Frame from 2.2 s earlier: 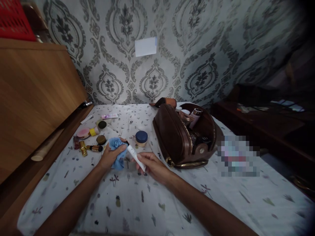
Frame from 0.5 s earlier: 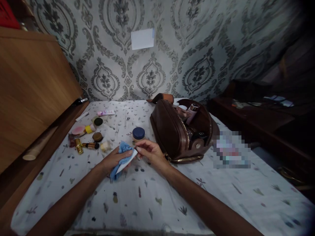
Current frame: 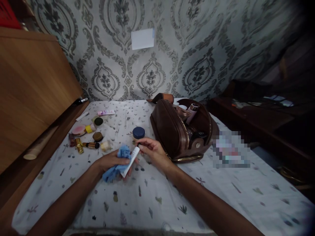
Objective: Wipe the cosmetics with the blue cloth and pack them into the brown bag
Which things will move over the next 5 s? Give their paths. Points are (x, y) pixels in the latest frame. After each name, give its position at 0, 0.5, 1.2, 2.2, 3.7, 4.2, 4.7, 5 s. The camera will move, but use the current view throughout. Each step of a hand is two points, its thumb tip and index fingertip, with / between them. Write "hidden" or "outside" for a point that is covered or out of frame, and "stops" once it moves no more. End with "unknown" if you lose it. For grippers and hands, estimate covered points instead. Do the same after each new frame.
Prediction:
blue cloth: (118, 165) (115, 161) hidden (189, 134) (172, 143) stops
white tube with black cap: (130, 161) (131, 157) (143, 151) (220, 130) (179, 96) hidden hidden hidden
left hand: (132, 160)/(137, 163) (129, 154)/(129, 162) unknown
right hand: (138, 146)/(136, 143) (140, 143)/(139, 142) (145, 147)/(147, 128) (220, 135)/(211, 122) (181, 93)/(176, 95) unknown

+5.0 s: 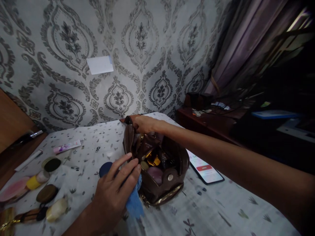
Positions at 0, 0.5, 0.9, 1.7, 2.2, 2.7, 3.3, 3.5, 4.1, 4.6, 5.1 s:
blue cloth: (134, 201) (135, 202) (135, 202) (133, 199) (135, 198) (82, 196) (15, 232) (15, 235) outside (82, 227) (90, 214)
foundation bottle with gold cap: (31, 215) (31, 215) (31, 215) (31, 215) (31, 215) (31, 215) (31, 215) (32, 217) (68, 221) (105, 209) (102, 202)
left hand: (128, 182)/(141, 167) (128, 182)/(141, 167) (128, 182)/(140, 167) (125, 183)/(142, 167) (130, 188)/(145, 168) (70, 205)/(89, 179) outside/(24, 215) outside/(29, 216) outside/(65, 218) (94, 209)/(98, 198) (100, 186)/(96, 193)
right hand: (136, 126)/(139, 133) (138, 133)/(137, 133) (141, 134)/(138, 134) (141, 127)/(140, 130) (146, 167)/(135, 159) (142, 208)/(131, 189) outside outside outside/(74, 220) (103, 202)/(97, 193) (97, 220)/(102, 194)

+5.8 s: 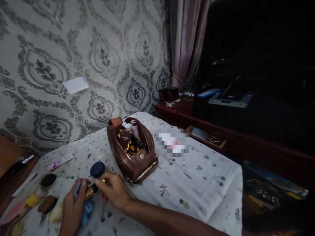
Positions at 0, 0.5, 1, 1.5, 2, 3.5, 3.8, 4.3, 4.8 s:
blue cloth: (85, 205) (81, 206) (86, 210) (78, 195) (76, 192) (77, 180) (109, 158) (103, 162) (104, 164)
foundation bottle with gold cap: (94, 189) (90, 190) (94, 185) (92, 208) (87, 202) (86, 210) (117, 157) (118, 113) hidden
left hand: (87, 181)/(90, 184) (81, 179)/(86, 185) (84, 178)/(92, 181) (81, 185)/(88, 189) (79, 184)/(83, 186) (78, 162)/(84, 161) (102, 158)/(118, 145) (99, 160)/(113, 148) (99, 163)/(111, 149)
right hand: (93, 181)/(98, 186) (88, 185)/(95, 186) (88, 187)/(91, 180) (76, 206)/(88, 211) (77, 204)/(86, 196) outside/(88, 209) (109, 168)/(114, 148) (115, 115)/(119, 110) unknown

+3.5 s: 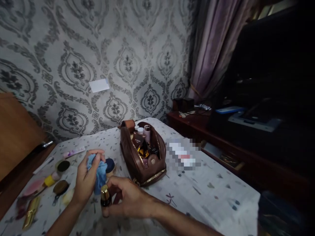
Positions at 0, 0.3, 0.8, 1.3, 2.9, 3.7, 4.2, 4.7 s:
blue cloth: (97, 170) (125, 156) (119, 159) (119, 161) (122, 162) (112, 172) (55, 179) (49, 189)
foundation bottle with gold cap: (105, 198) (140, 157) (137, 116) hidden hidden hidden hidden hidden
left hand: (100, 155)/(103, 154) (118, 155)/(134, 146) (116, 156)/(129, 148) (114, 159)/(127, 149) (115, 160)/(130, 148) (106, 174)/(118, 158) (52, 183)/(61, 171) (61, 168)/(61, 164)
right hand: (96, 227)/(106, 197) (135, 164)/(136, 148) (134, 117)/(138, 114) unknown

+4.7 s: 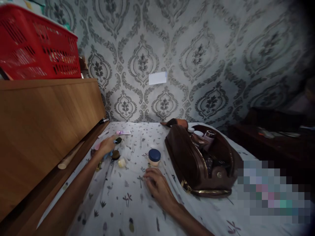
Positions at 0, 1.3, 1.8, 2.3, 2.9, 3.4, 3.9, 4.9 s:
blue cloth: (108, 153) (122, 141) (115, 139) (109, 138) (119, 141) (135, 172) (137, 174) (142, 177)
slim white tube with pink print: (103, 134) hidden hidden hidden (123, 137) (142, 168) (147, 171) (148, 174)
small jar with dark green lid: (118, 140) (134, 147) stops
left hand: (117, 142)/(116, 138) (125, 136)/(123, 133) unknown
right hand: (146, 177)/(143, 177) (148, 178)/(143, 179) (148, 178)/(144, 179) (149, 179)/(144, 179) (147, 180)/(143, 180) (146, 176)/(148, 162) (149, 174)/(148, 168) (145, 177)/(145, 172)

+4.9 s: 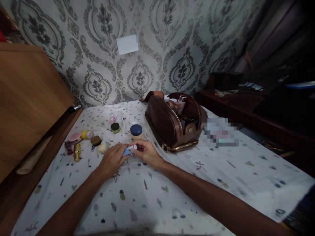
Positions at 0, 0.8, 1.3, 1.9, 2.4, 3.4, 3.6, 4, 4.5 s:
blue cloth: (127, 153) (124, 155) (126, 157) (116, 159) (121, 160) (128, 164) (123, 159) (115, 152) (124, 143)
slim white tube with pink print: (132, 148) (135, 143) (134, 155) (130, 151) (131, 145) (132, 157) (131, 156) (129, 153) (132, 153)
left hand: (129, 154)/(129, 149) (127, 156)/(126, 153) (131, 152)/(125, 138) (119, 140)/(123, 147) unknown
right hand: (129, 151)/(129, 147) (131, 147)/(131, 146) (128, 161)/(131, 157) (128, 155)/(131, 154) (132, 144)/(135, 153) (129, 152)/(137, 161) (129, 153)/(137, 162) (130, 151)/(132, 158) (130, 151)/(131, 155)

